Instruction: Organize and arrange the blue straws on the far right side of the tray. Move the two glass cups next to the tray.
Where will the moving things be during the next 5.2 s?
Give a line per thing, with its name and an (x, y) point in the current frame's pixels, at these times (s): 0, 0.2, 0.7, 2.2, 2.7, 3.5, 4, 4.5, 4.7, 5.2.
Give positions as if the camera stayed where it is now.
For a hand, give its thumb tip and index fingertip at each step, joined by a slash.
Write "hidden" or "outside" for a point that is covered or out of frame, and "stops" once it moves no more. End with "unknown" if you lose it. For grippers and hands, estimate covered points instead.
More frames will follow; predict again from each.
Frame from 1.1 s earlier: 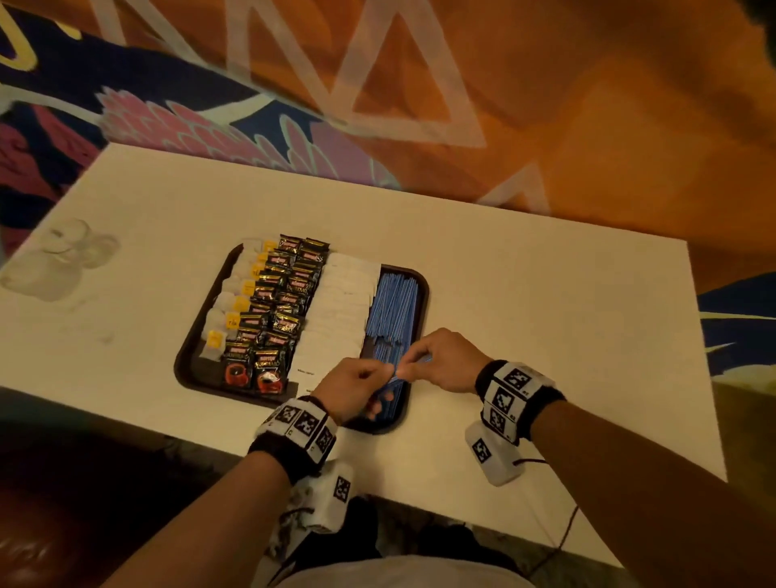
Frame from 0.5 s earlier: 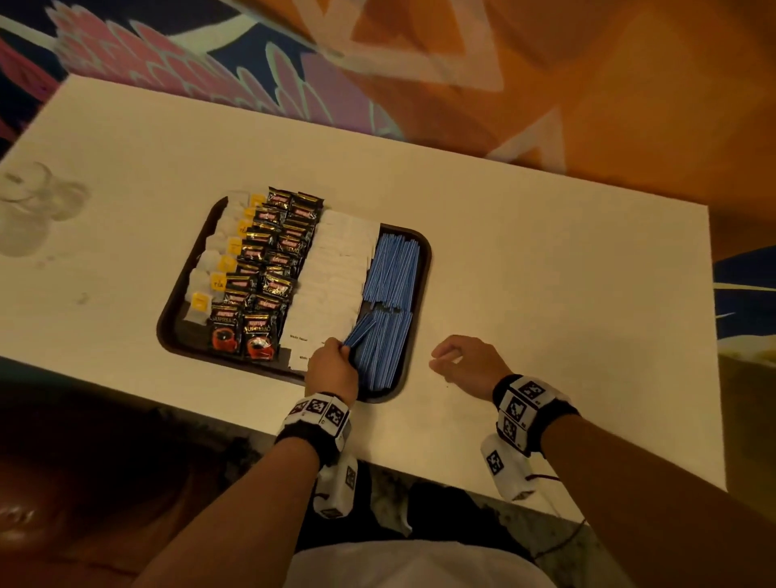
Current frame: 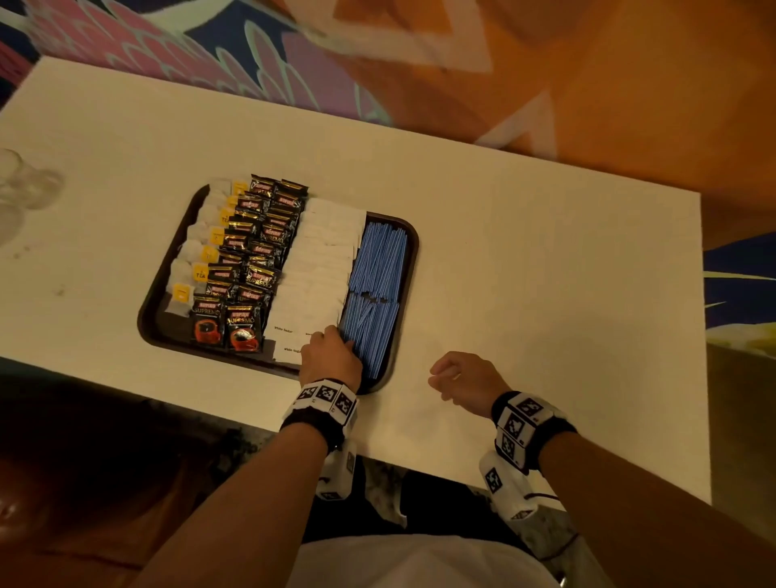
dark tray of sachets and straws: (280, 282) (280, 282) (280, 282) (268, 255) (260, 198) (273, 168) (271, 156) stops
left hand: (348, 340)/(336, 339) (350, 344)/(338, 333) (352, 358)/(364, 319) (148, 293)/(151, 285) (140, 236)/(140, 231) (146, 206)/(149, 190) (36, 238)/(40, 233) outside outside outside
right hand: (429, 377)/(432, 375) (431, 377)/(433, 374) (434, 378)/(436, 376) (359, 338)/(352, 334) (342, 282)/(359, 271) (333, 248)/(345, 241) (189, 200)/(180, 199) outside (16, 189)/outside outside

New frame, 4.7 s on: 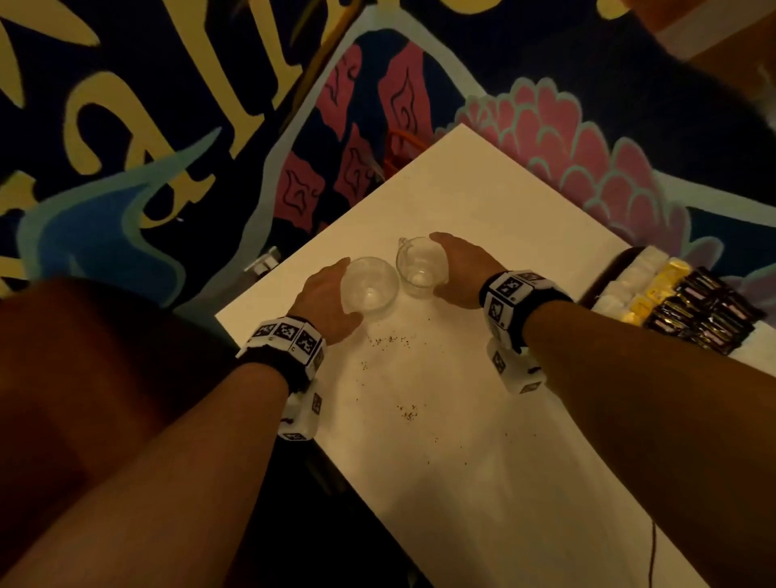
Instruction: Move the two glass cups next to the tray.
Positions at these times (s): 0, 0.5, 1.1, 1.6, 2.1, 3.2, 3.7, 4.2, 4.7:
frosted glass cup: (369, 284) (362, 283) (354, 283) (351, 284) (473, 290) outside outside outside outside
clear glass cup: (422, 264) (421, 271) (412, 272) (414, 271) (564, 306) outside outside outside outside
left hand: (360, 314)/(342, 256) (358, 313)/(322, 282) (368, 319)/(376, 321) (372, 318)/(381, 318) (475, 338)/(489, 344) outside outside outside outside
right hand: (433, 292)/(434, 235) (418, 295)/(442, 235) (427, 306)/(440, 289) (419, 304)/(411, 311) (557, 349)/(543, 350) outside outside outside outside

